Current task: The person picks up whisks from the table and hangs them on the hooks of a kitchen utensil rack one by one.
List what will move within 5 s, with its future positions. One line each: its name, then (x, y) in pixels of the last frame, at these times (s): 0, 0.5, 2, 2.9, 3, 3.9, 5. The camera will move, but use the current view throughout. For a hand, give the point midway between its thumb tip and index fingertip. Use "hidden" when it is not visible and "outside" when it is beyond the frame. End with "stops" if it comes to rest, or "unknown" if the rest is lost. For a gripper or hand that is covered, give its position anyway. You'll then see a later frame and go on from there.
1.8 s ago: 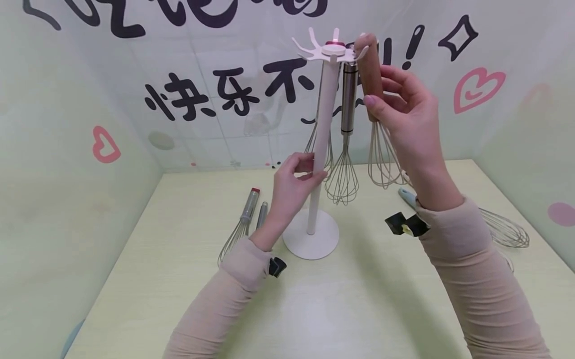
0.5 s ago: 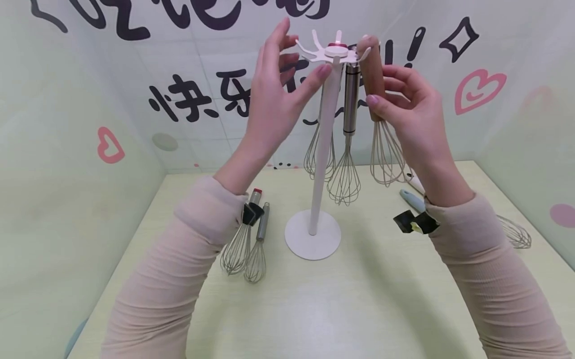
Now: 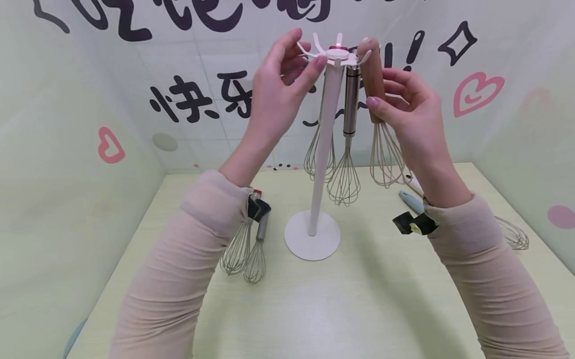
wooden-handled whisk: (378, 114) (377, 114) (352, 92) stops
blue-handled whisk: (414, 203) (414, 203) (414, 203) (414, 203) (414, 203) (436, 222) (431, 209)
right hand: (364, 86) (366, 86) (413, 155) (413, 186) (413, 189) (412, 204) (413, 206)

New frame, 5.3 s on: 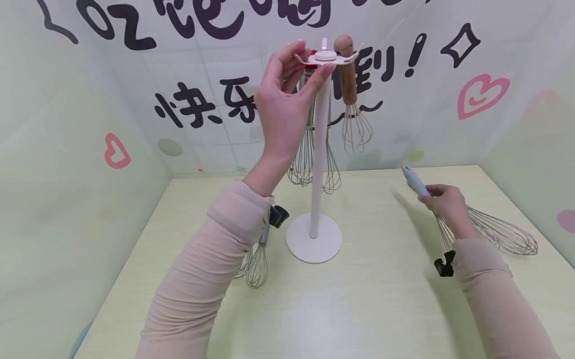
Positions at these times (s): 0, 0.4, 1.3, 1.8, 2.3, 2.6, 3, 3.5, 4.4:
blue-handled whisk: (429, 201) (423, 185) (396, 138) (386, 122) (381, 122) (373, 128) (367, 131) (357, 133) (354, 131)
left hand: (309, 56) (310, 59) (311, 61) (311, 62) (311, 62) (311, 63) (311, 63) (312, 63) (288, 48)
right hand: (413, 192) (404, 164) (381, 116) (372, 101) (365, 100) (357, 107) (351, 111) (343, 118) (341, 123)

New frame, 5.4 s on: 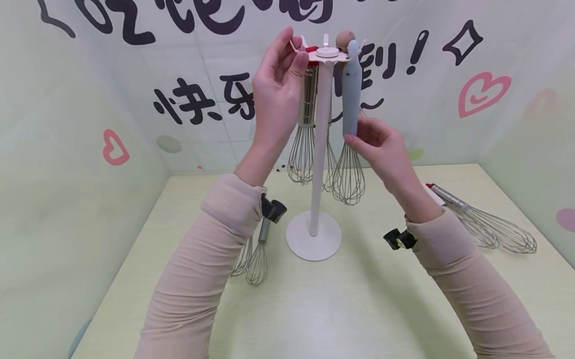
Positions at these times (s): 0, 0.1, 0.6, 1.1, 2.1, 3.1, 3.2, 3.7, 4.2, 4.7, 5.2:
left hand: (291, 42) (291, 42) (292, 44) (294, 45) (304, 51) (308, 55) stops
right hand: (339, 130) (339, 131) (356, 134) (392, 148) (429, 178) (435, 201) (436, 202) (433, 206) (428, 205) (421, 204) (417, 204)

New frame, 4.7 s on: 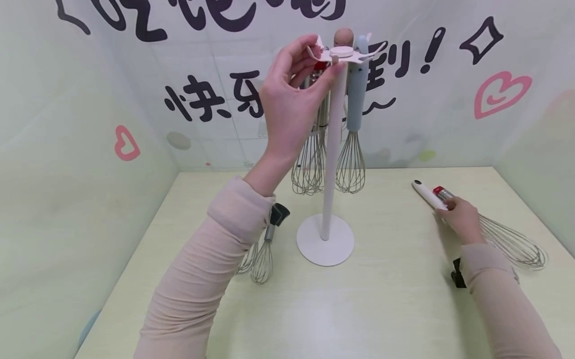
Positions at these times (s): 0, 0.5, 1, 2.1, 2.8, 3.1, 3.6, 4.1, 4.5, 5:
white-handled whisk: (444, 209) (440, 209) (440, 187) (424, 135) (411, 118) (408, 116) (409, 115) (397, 121) (380, 124) (370, 124)
right hand: (432, 207) (428, 207) (427, 181) (412, 129) (401, 114) (400, 114) (399, 112) (387, 119) (370, 127) (359, 128)

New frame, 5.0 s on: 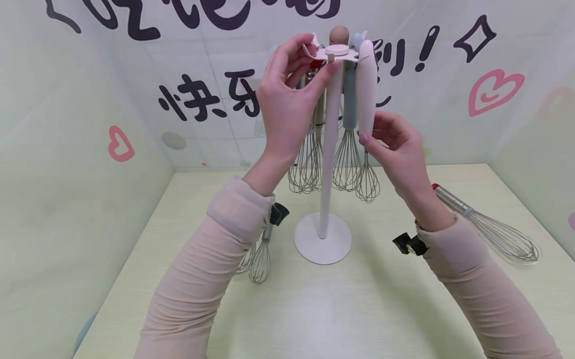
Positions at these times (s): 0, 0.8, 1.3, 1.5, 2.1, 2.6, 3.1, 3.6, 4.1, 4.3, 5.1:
large steel whisk with red cap: (479, 217) (479, 217) (479, 217) (479, 217) (479, 217) (479, 217) (466, 211) (466, 212) (463, 214) (462, 214) (448, 196)
right hand: (355, 127) (377, 130) (412, 146) (421, 153) (441, 181) (453, 195) (453, 201) (451, 205) (448, 208) (447, 209) (438, 185)

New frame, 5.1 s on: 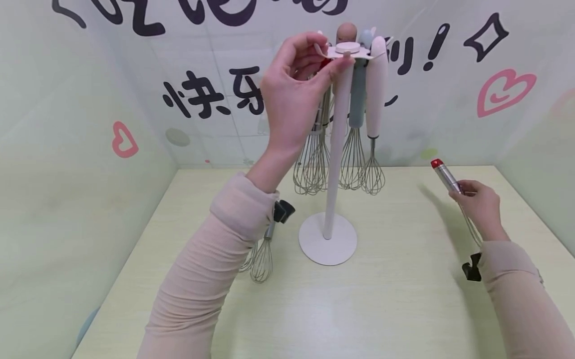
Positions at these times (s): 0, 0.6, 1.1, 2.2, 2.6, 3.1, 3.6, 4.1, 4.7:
large steel whisk with red cap: (462, 201) (454, 180) (444, 156) (421, 139) (409, 140) (401, 138) (394, 140) (376, 138) (367, 135)
right hand: (444, 186) (437, 160) (436, 140) (409, 124) (396, 124) (387, 122) (377, 122) (363, 125) (355, 125)

